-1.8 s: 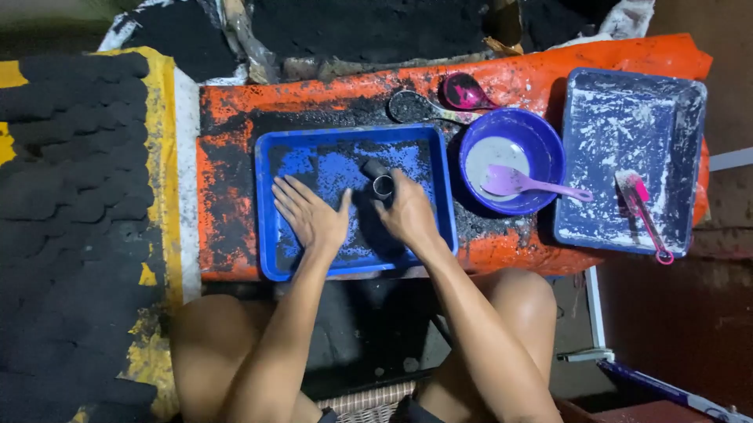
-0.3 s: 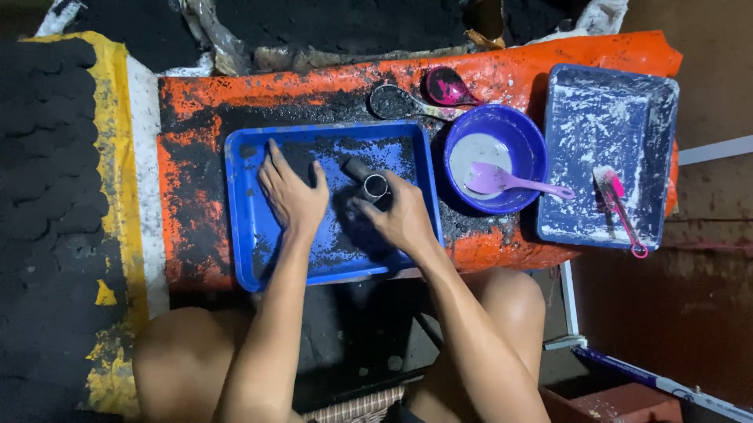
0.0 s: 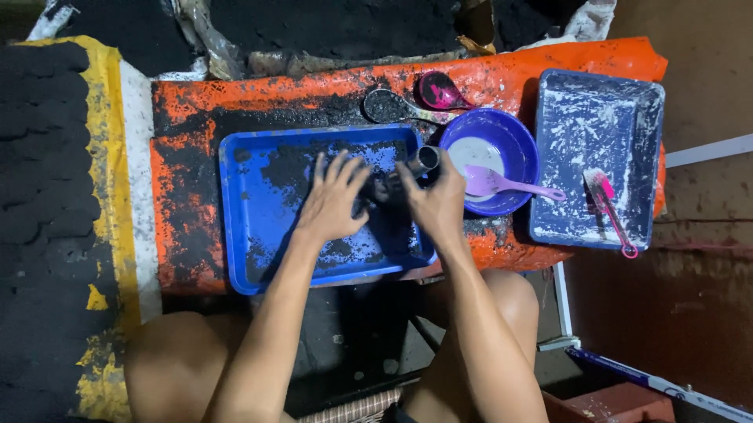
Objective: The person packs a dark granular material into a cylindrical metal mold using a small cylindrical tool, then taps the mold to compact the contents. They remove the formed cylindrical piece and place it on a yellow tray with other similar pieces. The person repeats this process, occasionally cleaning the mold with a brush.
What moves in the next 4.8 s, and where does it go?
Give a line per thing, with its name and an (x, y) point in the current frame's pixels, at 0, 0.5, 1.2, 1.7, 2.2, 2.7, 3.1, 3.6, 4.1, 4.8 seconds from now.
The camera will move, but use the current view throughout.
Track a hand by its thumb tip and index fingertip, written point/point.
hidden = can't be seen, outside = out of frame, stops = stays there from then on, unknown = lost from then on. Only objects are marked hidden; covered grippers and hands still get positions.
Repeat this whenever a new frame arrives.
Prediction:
metal tube mold: (424, 161) (426, 160) (394, 167) (390, 172) (409, 166) (394, 166) stops
dark cylindrical tamper: (379, 179) (323, 166) (286, 148) (282, 147) (253, 131) (240, 124) (237, 116) (234, 113) (241, 111) (246, 116)
left hand: (367, 211)/(370, 171) (305, 199)/(289, 173) (281, 179)/(261, 165) (281, 173)/(264, 175) (258, 164)/(241, 165) (249, 157)/(237, 160) (246, 152)/(234, 154) (243, 149)/(229, 148) (247, 152)/(231, 142) (247, 153)/(234, 145)
right hand: (396, 165)/(414, 156) (406, 167)/(423, 150) (377, 178)/(391, 157) (372, 185)/(386, 161) (392, 169)/(434, 141) (305, 185)/(354, 155) (291, 176)/(309, 145) (269, 192)/(274, 155) (257, 206)/(252, 182) (249, 270)/(250, 250)

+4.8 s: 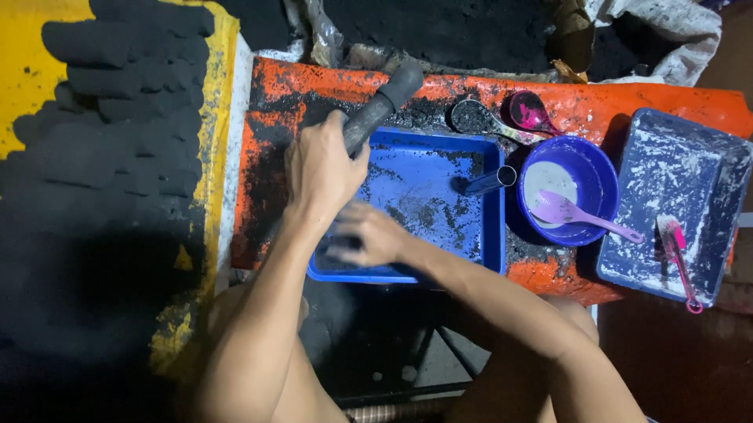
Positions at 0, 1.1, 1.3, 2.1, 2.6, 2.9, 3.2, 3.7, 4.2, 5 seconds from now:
dark cylindrical tamper: (379, 109) (385, 111) (389, 112) (394, 114) (391, 116) (394, 119) (396, 119) (394, 119) (395, 121) (397, 124)
left hand: (360, 145)/(348, 134) (366, 146)/(354, 131) (371, 147)/(355, 130) (371, 143)/(359, 133) (374, 148)/(357, 135) (375, 153)/(359, 137) stops
right hand: (328, 256)/(328, 237) (367, 268)/(347, 219) (358, 227)/(355, 192) (351, 214)/(352, 207) (381, 181)/(378, 188) (521, 132)/(503, 152) (554, 126)/(530, 145) (520, 136)/(506, 147) (513, 138)/(506, 147) (510, 143)/(505, 152)

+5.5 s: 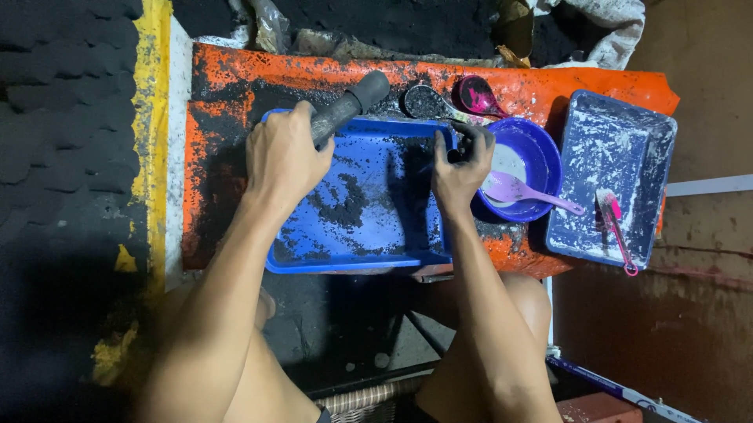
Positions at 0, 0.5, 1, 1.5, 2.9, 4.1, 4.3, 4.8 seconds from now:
metal tube mold: (449, 159) (439, 166) (397, 173) stops
dark cylindrical tamper: (346, 107) (343, 105) (334, 139) (331, 149) (323, 130) stops
left hand: (325, 141)/(309, 121) (323, 139)/(307, 123) (312, 168)/(298, 158) (315, 166)/(296, 149) (389, 187)/(394, 163) (389, 188)/(397, 158) (389, 184)/(400, 155) (372, 176)/(380, 167)
right hand: (438, 130)/(456, 127) (423, 152)/(425, 159) (363, 179)/(398, 145) (411, 176)/(400, 150) (381, 253)/(370, 200) (343, 222)/(343, 219) (364, 224)/(367, 226) (434, 113)/(421, 123)

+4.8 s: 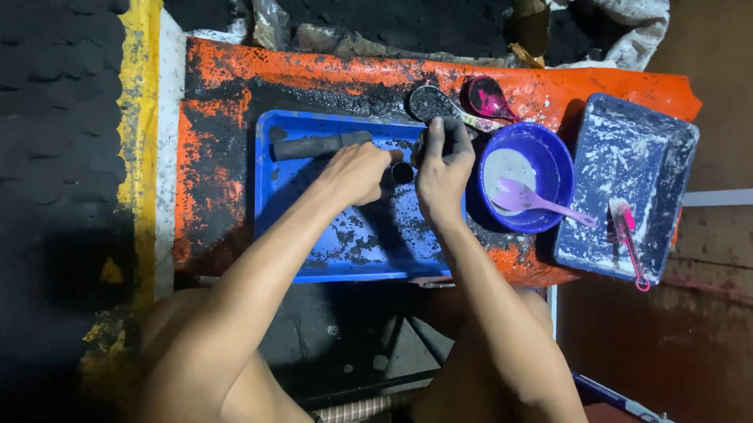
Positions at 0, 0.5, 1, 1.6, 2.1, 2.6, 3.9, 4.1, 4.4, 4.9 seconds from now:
metal tube mold: (398, 175) (391, 176) (397, 176) (393, 166) (385, 154) stops
left hand: (372, 182)/(381, 172) (368, 181)/(366, 177) (390, 192)/(393, 169) (383, 185)/(395, 154) (372, 174)/(389, 146) (373, 167)/(385, 149) (371, 170)/(386, 145) (370, 171)/(385, 145) (370, 169)/(386, 143) (369, 175)/(383, 142)
right hand: (439, 121)/(424, 130) (412, 138)/(403, 142) (437, 157)/(430, 145) (372, 256)/(378, 196) (315, 243)/(312, 198) (291, 259)/(312, 257) (302, 259)/(298, 255) (310, 250)/(307, 247) (315, 237)/(311, 236) (419, 149)/(416, 154)

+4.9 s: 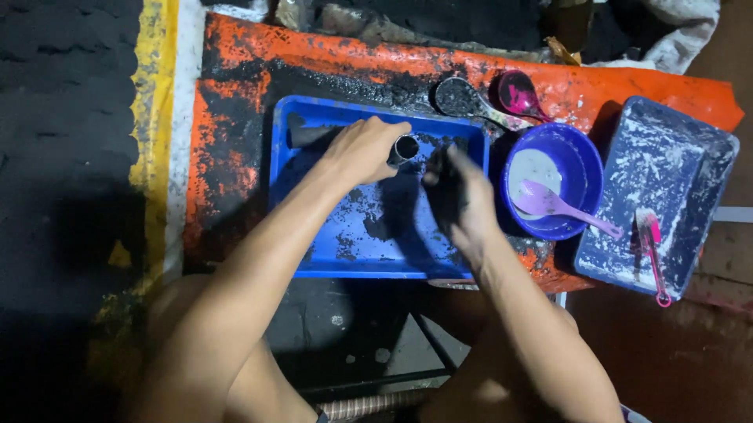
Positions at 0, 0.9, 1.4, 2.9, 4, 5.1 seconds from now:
left hand: (390, 170)/(407, 136) (388, 159)/(394, 148) (394, 167)/(408, 140) (393, 161)/(412, 132) (394, 168)/(411, 138) (391, 168)/(410, 143)
right hand: (447, 146)/(443, 152) (422, 134)/(419, 130) (383, 264)/(385, 206) (372, 230)/(416, 173) (403, 177)/(406, 166) (435, 215)/(419, 204)

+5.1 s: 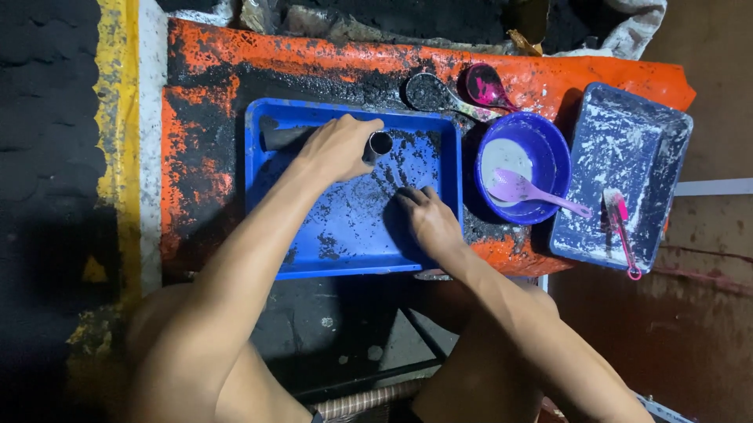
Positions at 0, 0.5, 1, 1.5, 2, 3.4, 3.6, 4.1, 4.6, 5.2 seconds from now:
right hand: (412, 208)/(396, 198) (408, 143)/(406, 132) (382, 148)/(375, 131) (408, 149)/(407, 125) (380, 214)/(384, 203) (397, 214)/(403, 201) (410, 208)/(412, 196) (399, 214)/(404, 204) (362, 214)/(367, 179) (396, 229)/(385, 224)

